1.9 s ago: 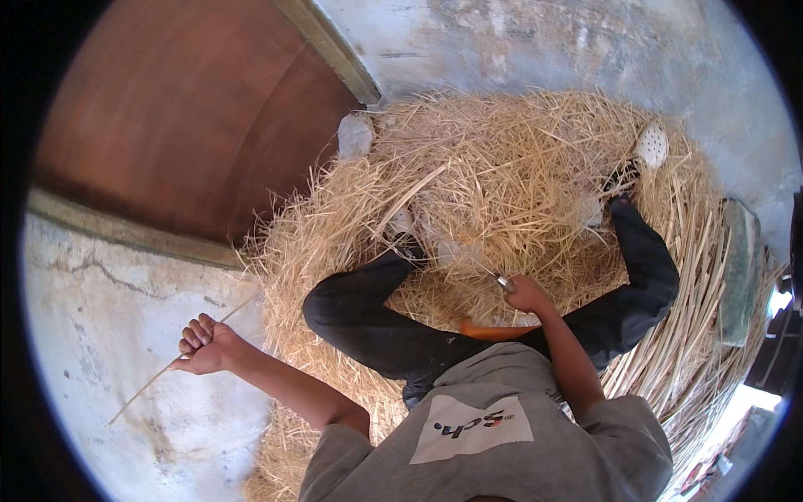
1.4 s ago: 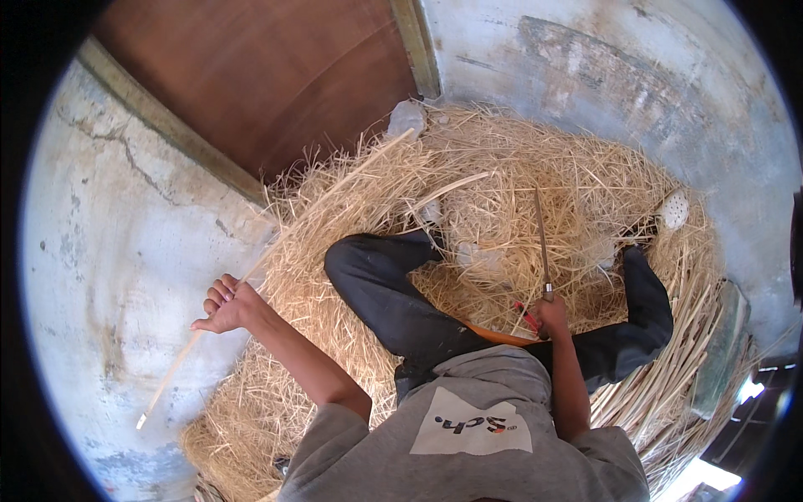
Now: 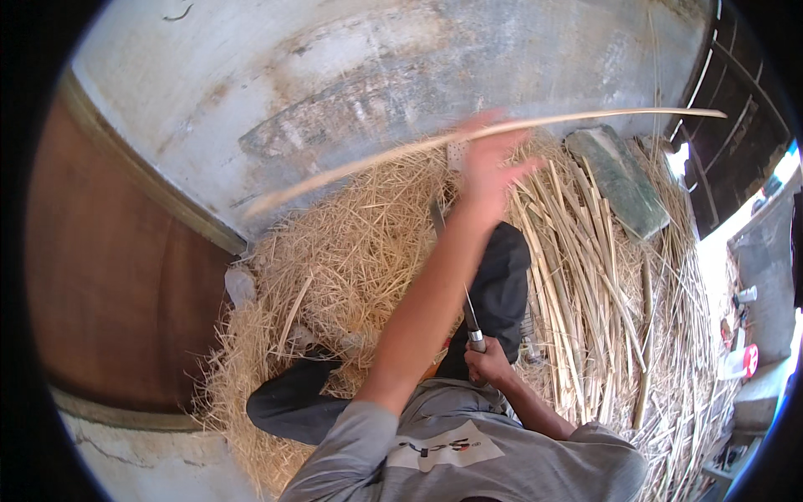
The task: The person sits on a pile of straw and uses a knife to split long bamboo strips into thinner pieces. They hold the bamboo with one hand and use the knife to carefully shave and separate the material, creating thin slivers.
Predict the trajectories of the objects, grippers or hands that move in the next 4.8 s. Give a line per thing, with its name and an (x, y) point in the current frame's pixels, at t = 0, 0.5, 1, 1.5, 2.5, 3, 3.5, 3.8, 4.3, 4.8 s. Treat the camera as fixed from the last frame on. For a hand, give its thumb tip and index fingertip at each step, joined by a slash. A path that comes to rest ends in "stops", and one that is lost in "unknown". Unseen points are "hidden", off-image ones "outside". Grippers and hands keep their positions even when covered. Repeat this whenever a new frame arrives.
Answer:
long knife with wooden handle: (464, 295) (479, 295) (568, 294) (571, 250) (576, 257) (634, 132) (463, 172) (373, 210) (367, 289) (379, 305)
wide flat bamboo strip: hidden hidden hidden hidden (567, 247) (590, 172) (394, 244) (321, 298) (251, 377) (250, 352)
left hand: (507, 159)/(511, 151) (548, 203)/(537, 188) (354, 277)/(354, 277) (335, 314)/(337, 319) (358, 335)/(356, 337) (427, 306)/(422, 293) (341, 329)/(334, 302) (276, 343)/(274, 327) (208, 380)/(223, 373) (224, 345)/(249, 350)
right hand: (463, 356)/(467, 353) (475, 353)/(477, 352) (553, 325)/(556, 328) (565, 282)/(574, 284) (579, 292)/(583, 294) (589, 197)/(598, 198) (412, 229)/(430, 233) (344, 280)/(360, 276) (382, 345)/(388, 341) (403, 355)/(406, 352)

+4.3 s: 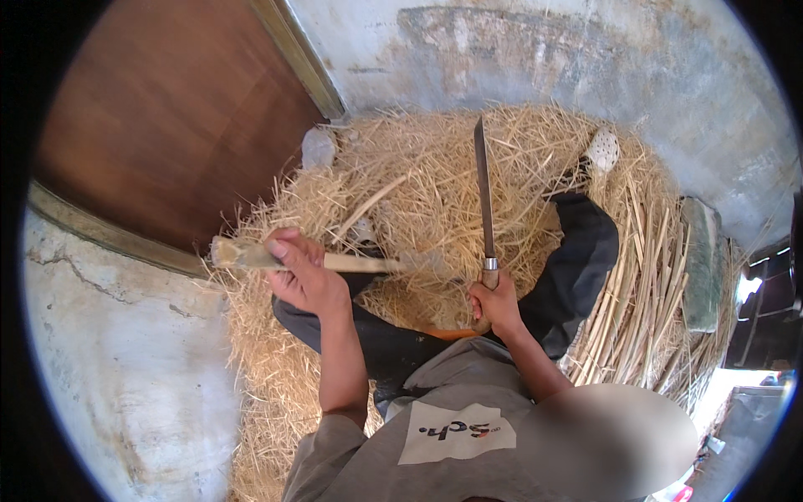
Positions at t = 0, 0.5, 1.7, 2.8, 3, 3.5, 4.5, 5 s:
long knife with wooden handle: (487, 223) (481, 244) (385, 257) (409, 255) (381, 257) (370, 237) (354, 235) (356, 224)
wide flat bamboo strip: (333, 262) (344, 230) (342, 191) (345, 199) (345, 190) (357, 189) (345, 195) (361, 189)
left hand: (270, 244)/(294, 241) (314, 207)/(340, 226) (294, 162)/(327, 185) (285, 154)/(322, 180) (286, 156)/(324, 186) (298, 156)/(331, 180) (280, 162)/(308, 183) (304, 156)/(329, 181)
right hand: (470, 286)/(478, 286) (477, 305)/(481, 303) (407, 297)/(410, 285) (418, 289)/(417, 283) (403, 292)/(404, 280) (395, 289)/(398, 284) (392, 302)/(394, 291) (395, 297)/(394, 283)

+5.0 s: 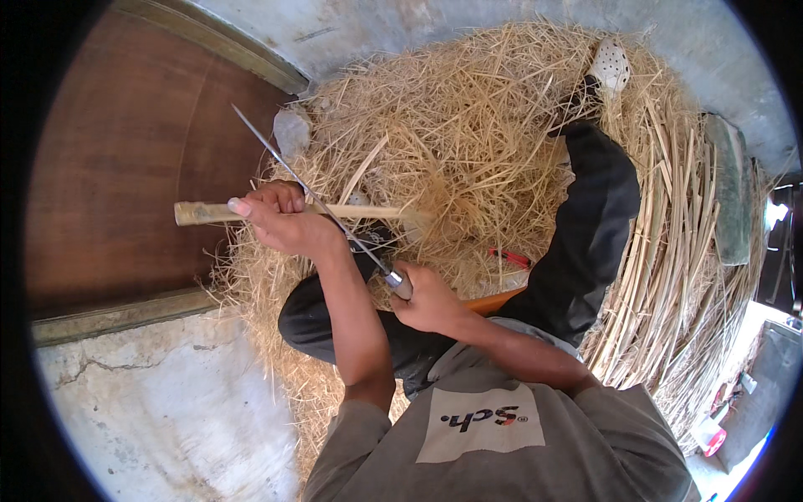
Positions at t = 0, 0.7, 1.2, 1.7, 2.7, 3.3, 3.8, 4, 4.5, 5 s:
long knife with wooden handle: (339, 223) (412, 224) (391, 230) (351, 208) (375, 230) (375, 219) (378, 224) (419, 237) (388, 236) (422, 231)
wide flat bamboo strip: (314, 211) (307, 204) (307, 203) (307, 195) (313, 200) (320, 189) (324, 187) (319, 198) (305, 207) (314, 207)
left hand: (230, 205)/(274, 213) (223, 202)/(271, 203) (227, 184)/(275, 197) (236, 166)/(284, 191) (236, 181)/(277, 200) (249, 161)/(288, 186) (254, 160)/(295, 187) (245, 174)/(283, 197) (228, 187)/(263, 204) (241, 186)/(278, 208)
right hand: (401, 295)/(397, 279) (427, 270)/(428, 260) (416, 275)/(415, 262) (410, 272)/(408, 252) (406, 272)/(407, 259) (402, 269)/(400, 248) (400, 270)/(402, 258) (425, 277)/(427, 266) (417, 279)/(417, 268) (430, 269)/(429, 256)

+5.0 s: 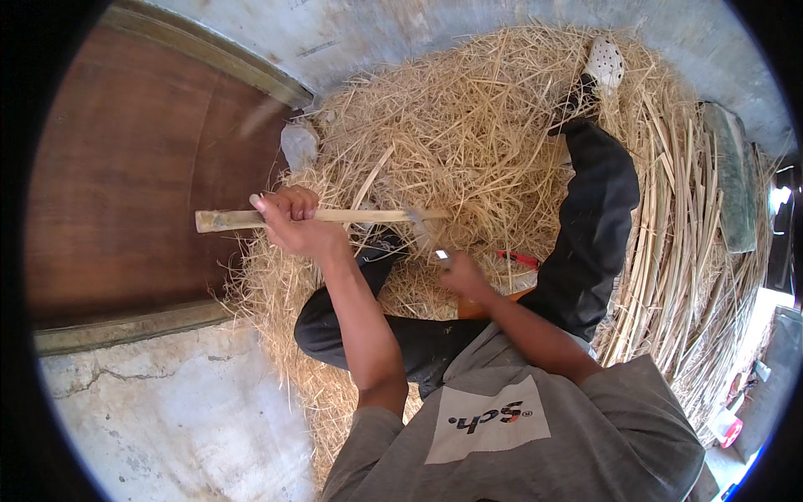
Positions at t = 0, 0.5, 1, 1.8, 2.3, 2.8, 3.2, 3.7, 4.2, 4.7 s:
long knife with wooden handle: (429, 237) (451, 243) (397, 231) (395, 230) (348, 217) (360, 206) (411, 231) (400, 222) (414, 227) (399, 224)
wide flat bamboo strip: (324, 216) (325, 207) (332, 199) (324, 204) (315, 212) (321, 200) (322, 191) (320, 190) (323, 188) (318, 197)
left hand: (254, 198)/(290, 218) (255, 187)/(290, 210) (259, 174)/(293, 199) (254, 181)/(289, 202) (236, 199)/(268, 208) (243, 184)/(281, 193) (238, 189)/(283, 188) (241, 183)/(278, 191) (240, 186)/(283, 183) (231, 204)/(274, 195)
right hand: (438, 274)/(437, 261) (458, 271)/(460, 264) (421, 272)/(420, 263) (427, 270)/(428, 261) (404, 279)/(405, 266) (404, 270)/(404, 260) (419, 267)/(418, 260) (420, 267)/(420, 260) (428, 265)/(431, 256) (419, 269)/(421, 265)

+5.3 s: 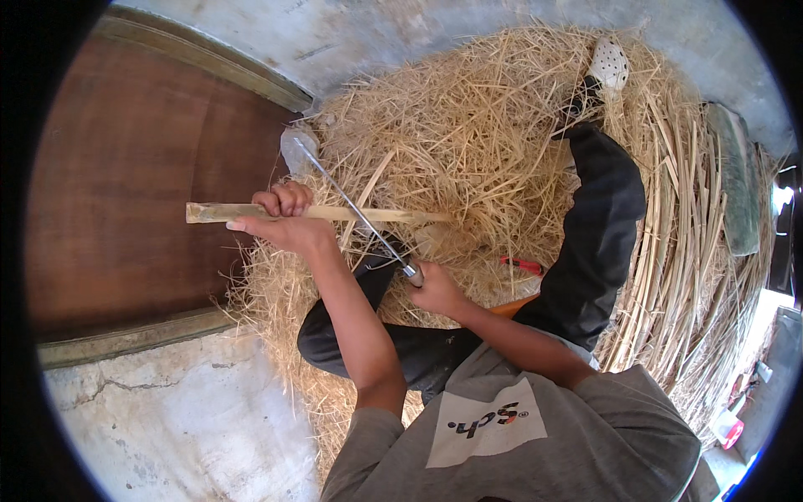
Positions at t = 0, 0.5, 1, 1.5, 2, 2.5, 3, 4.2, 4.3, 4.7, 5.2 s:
long knife with wooden handle: (366, 221) (376, 211) (364, 228) (409, 229) (440, 235) (460, 239) (467, 242) (457, 239) (430, 239) (415, 231) (413, 229)
wide flat bamboo strip: (321, 212) (320, 214) (326, 223) (333, 218) (335, 211) (337, 210) (336, 213) (330, 217) (328, 219) (324, 223) (321, 229)
left hand: (226, 228)/(274, 213) (224, 236)/(274, 218) (231, 244)/(282, 222) (238, 241)/(292, 219) (239, 230)/(294, 209) (238, 227)/(292, 207) (237, 229)/(293, 209) (230, 228)/(278, 212) (232, 231)/(279, 215) (230, 240)/(278, 222) (232, 251)/(278, 231)
right hand: (416, 283)/(417, 275) (423, 280)/(424, 273) (411, 284)/(410, 273) (427, 273)/(427, 263) (444, 269)/(443, 258) (461, 265)/(460, 261) (465, 269)/(469, 265) (462, 267)/(465, 260) (441, 271)/(443, 261) (434, 274)/(434, 267) (436, 276)/(438, 265)

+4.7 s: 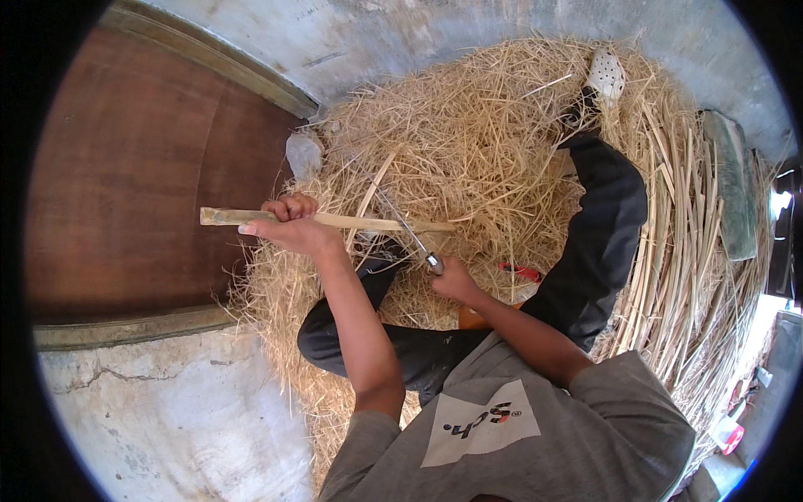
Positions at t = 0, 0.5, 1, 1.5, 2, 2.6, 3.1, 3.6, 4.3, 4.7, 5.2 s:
long knife with wooden handle: (413, 235) (411, 232) (398, 241) (385, 249) (358, 220) (448, 240) (457, 237) (469, 242) (456, 243) (459, 225) (479, 195)
wide flat bamboo strip: (326, 221) (323, 226) (325, 227) (328, 231) (336, 227) (333, 224) (325, 230) (327, 221) (259, 242) (242, 257) (345, 300)
left hand: (237, 234)/(282, 219) (238, 243)/(282, 227) (237, 245)/(282, 230) (237, 257)/(282, 238) (248, 248)/(295, 228) (245, 242)/(290, 224) (236, 251)/(280, 233) (241, 232)/(282, 214) (171, 308)/(201, 263) (176, 206)/(205, 196) (379, 253)/(379, 270)
right hand: (431, 277)/(432, 269) (434, 278)/(435, 268) (425, 280)/(424, 270) (415, 286)/(415, 274) (418, 283)/(416, 270) (450, 277)/(452, 271) (469, 279)/(472, 275) (480, 278)/(483, 274) (480, 278)/(484, 274) (481, 262)/(481, 264) (495, 249)/(498, 250)

